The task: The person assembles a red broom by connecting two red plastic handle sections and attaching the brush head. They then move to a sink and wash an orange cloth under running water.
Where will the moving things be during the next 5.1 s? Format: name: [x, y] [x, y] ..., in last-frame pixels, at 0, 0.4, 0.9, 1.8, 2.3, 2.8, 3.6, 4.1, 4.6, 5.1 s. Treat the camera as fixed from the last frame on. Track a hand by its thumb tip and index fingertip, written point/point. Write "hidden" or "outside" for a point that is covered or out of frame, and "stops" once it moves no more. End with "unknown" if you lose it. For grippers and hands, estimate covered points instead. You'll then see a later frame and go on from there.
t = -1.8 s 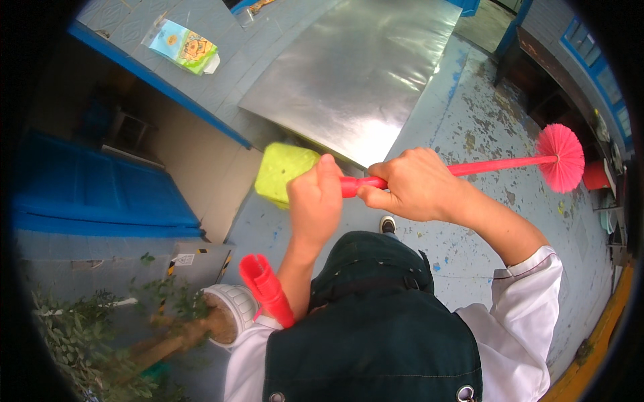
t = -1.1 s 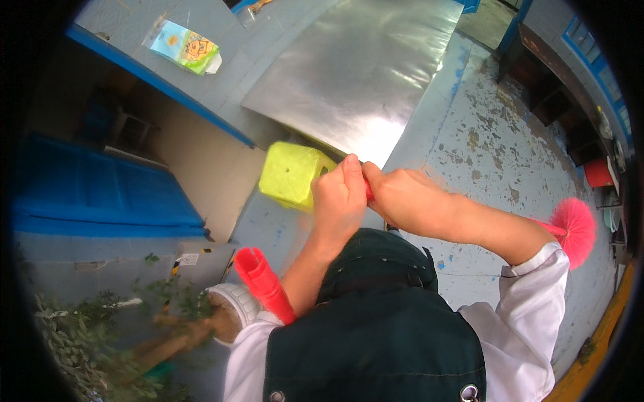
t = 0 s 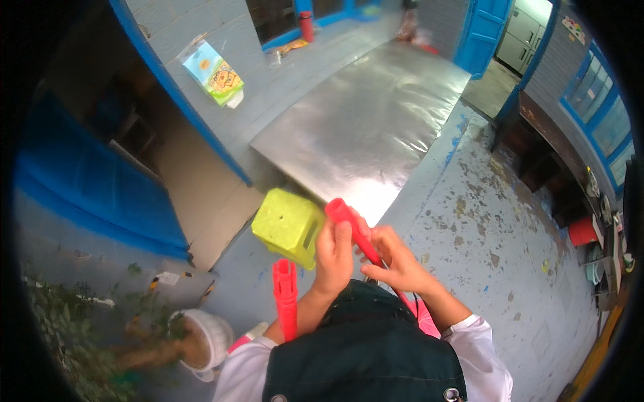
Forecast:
red pole with pink brush head: [374, 256] [379, 233] [384, 229] [449, 223] [461, 234] [462, 232] [476, 232] [479, 226] [473, 236] [470, 251]
red plastic extension handle: [287, 299] [277, 304] [281, 304] [249, 292] [268, 293] [257, 283] [257, 290] [238, 284] [242, 273] [239, 269]
left hand: [353, 225]/[362, 217] [378, 237]/[382, 218] [292, 243]/[342, 219] [309, 280]/[287, 276] [317, 282]/[303, 277] [315, 282]/[299, 276] [317, 294]/[310, 288] [309, 273]/[306, 268] [307, 276]/[308, 265] [302, 272]/[304, 269]
right hand: [365, 267]/[371, 251] [371, 250]/[377, 233] [379, 233]/[377, 221] [385, 255]/[393, 237] [398, 263]/[410, 248] [400, 264]/[414, 248] [404, 270]/[418, 254] [402, 258]/[405, 241] [392, 269]/[403, 253] [390, 264]/[393, 252]

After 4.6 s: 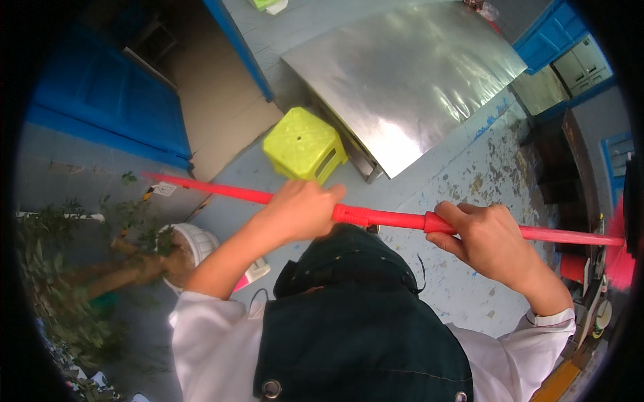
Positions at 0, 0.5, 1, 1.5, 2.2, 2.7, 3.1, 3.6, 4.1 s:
red pole with pink brush head: [528, 233] [514, 246] [498, 244] [388, 236] [435, 281] [386, 211] [381, 204] [493, 228] [507, 67]
red plastic extension handle: [252, 196] [249, 190] [239, 177] [215, 132] [197, 90] [204, 124] [198, 130] [225, 149] [371, 174]
left hand: [328, 213]/[332, 201] [322, 207]/[325, 204] [315, 205]/[319, 203] [293, 191]/[295, 184] [293, 147]/[288, 145] [299, 165]/[296, 159] [297, 168]/[293, 167] [322, 173]/[322, 166] [384, 176]/[369, 172]
right hand: [436, 235]/[452, 221] [428, 227]/[438, 215] [407, 238]/[420, 220] [375, 242]/[382, 233] [372, 224]/[370, 232] [375, 222]/[387, 213] [373, 215]/[389, 204] [398, 203]/[410, 193] [402, 167]/[402, 145]

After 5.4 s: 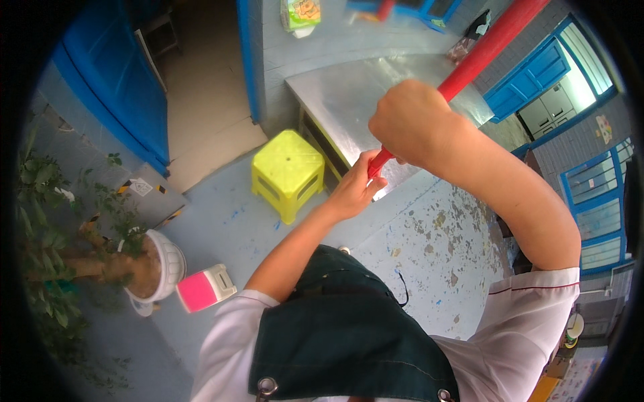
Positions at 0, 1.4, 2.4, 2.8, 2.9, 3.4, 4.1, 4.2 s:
red pole with pink brush head: [478, 58] [471, 62] [572, 66] [543, 85] [542, 79] [468, 40] outside outside
red plastic extension handle: [372, 171] [336, 206] [381, 182] [378, 187] [379, 187] [347, 205] [354, 190] [352, 193]
left hand: [383, 173]/[378, 162] [379, 158]/[385, 153] [392, 185]/[386, 189] [393, 191]/[389, 191] [392, 193]/[385, 196] [379, 181]/[372, 183] [379, 165]/[370, 173] [379, 167]/[371, 172]
right hand: [405, 145]/[401, 136] [393, 153]/[397, 152] [523, 41]/[515, 81] [522, 57]/[510, 84] [512, 59]/[502, 84] [416, 78]/[422, 101] [433, 36]/[438, 57] [433, 36]/[439, 57]

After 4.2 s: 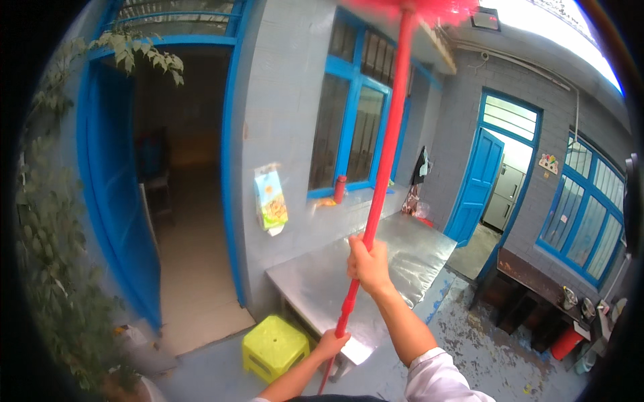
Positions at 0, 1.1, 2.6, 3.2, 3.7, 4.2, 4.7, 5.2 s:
red pole with pink brush head: [389, 149] [346, 242] [348, 244] [323, 250] [276, 260] [313, 302] [341, 357] [351, 354]
red plastic extension handle: [331, 360] [328, 337] [324, 345] [316, 358] [369, 401] outside outside outside
left hand: [349, 335]/[344, 341] [350, 274]/[349, 279] [349, 278]/[346, 284] [329, 279]/[333, 288] [280, 272]/[298, 294] [341, 339]/[352, 332] outside/[414, 389] outside
right hand: [351, 236]/[358, 250] [358, 284]/[346, 270] [354, 323]/[356, 304] [305, 358]/[305, 357] [326, 373]/[327, 373] [387, 392]/[382, 376] outside outside

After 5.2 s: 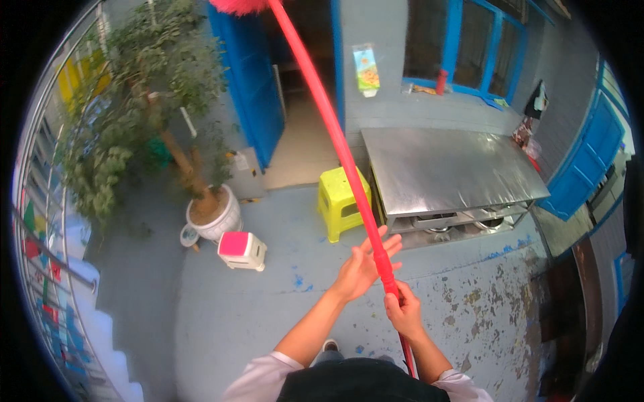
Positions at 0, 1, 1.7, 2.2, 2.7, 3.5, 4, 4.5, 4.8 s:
red pole with pink brush head: [327, 113] [177, 359] outside outside outside outside outside [122, 401] [143, 398]
red plastic extension handle: [406, 344] [369, 398] outside outside outside outside outside [356, 381] [405, 353]
left hand: [368, 248]/[385, 231] outside/[287, 374] outside outside outside outside outside [145, 396]/outside [145, 384]/[163, 390]
right hand: [385, 296]/[386, 284] [350, 398]/[353, 385] outside outside outside outside outside [377, 374]/[379, 369] [404, 359]/[405, 351]

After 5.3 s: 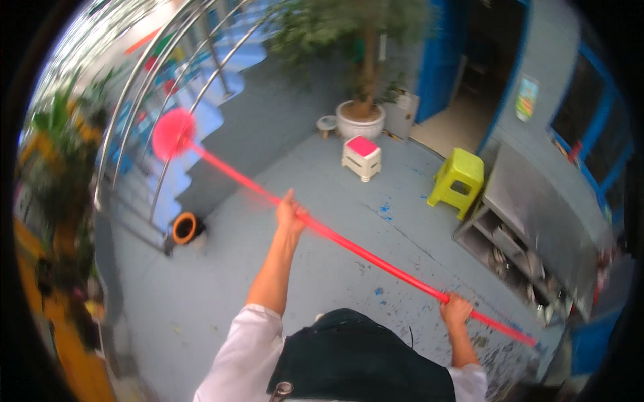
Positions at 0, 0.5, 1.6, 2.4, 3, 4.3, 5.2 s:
red pole with pink brush head: [240, 178] [226, 137] [276, 160] [307, 188] [342, 220] hidden hidden
red plastic extension handle: [408, 278] [377, 272] [369, 273] [405, 290] [404, 299] [393, 161] [533, 87]
left hand: [291, 188]/[288, 202] [285, 172]/[284, 192] [358, 238]/[354, 252] [311, 203]/[325, 196] [349, 240]/[367, 239] [370, 262]/[369, 262] [485, 173]/[491, 163]
right hand: [444, 296]/[449, 300] [405, 314]/[410, 310] [361, 275]/[365, 271] [414, 313]/[418, 317] [411, 317]/[417, 322] outside [525, 89]/[524, 92]

